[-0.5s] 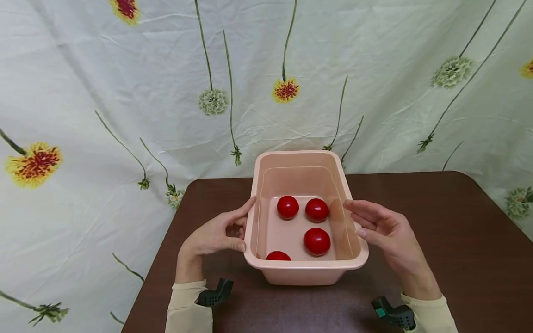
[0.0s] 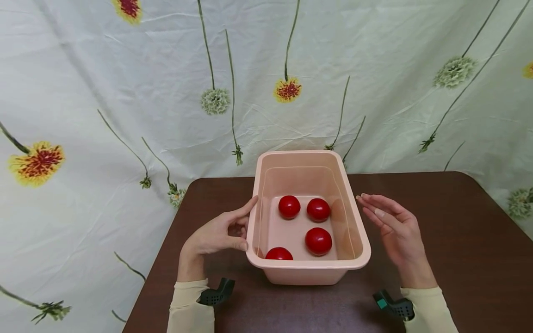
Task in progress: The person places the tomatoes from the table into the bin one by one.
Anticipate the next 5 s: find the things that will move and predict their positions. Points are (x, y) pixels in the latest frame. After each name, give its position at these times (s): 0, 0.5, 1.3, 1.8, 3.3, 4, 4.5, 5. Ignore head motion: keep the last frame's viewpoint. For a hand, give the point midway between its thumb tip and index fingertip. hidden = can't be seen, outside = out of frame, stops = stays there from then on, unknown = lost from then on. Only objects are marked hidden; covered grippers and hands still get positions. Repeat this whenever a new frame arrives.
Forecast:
red tomato: hidden hidden hidden hidden hidden (362, 221) (368, 211) (375, 206)
right hand: (362, 202) (348, 211) (343, 221) (340, 225) (342, 222) (346, 219) (357, 208) (367, 201)

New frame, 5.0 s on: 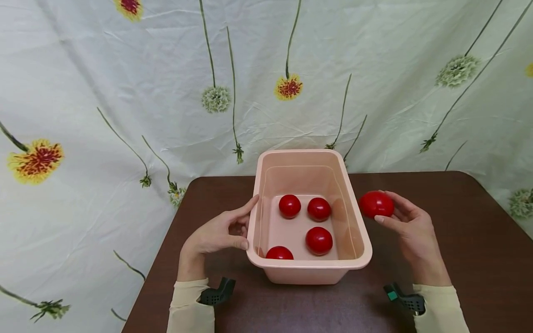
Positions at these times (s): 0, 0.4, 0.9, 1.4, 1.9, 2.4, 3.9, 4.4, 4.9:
red tomato: (376, 205) (379, 202) (367, 205) (353, 208) (326, 254) stops
right hand: (368, 200) (372, 198) (360, 200) (347, 203) (353, 200) (359, 198) (340, 203) (341, 196) (344, 200)

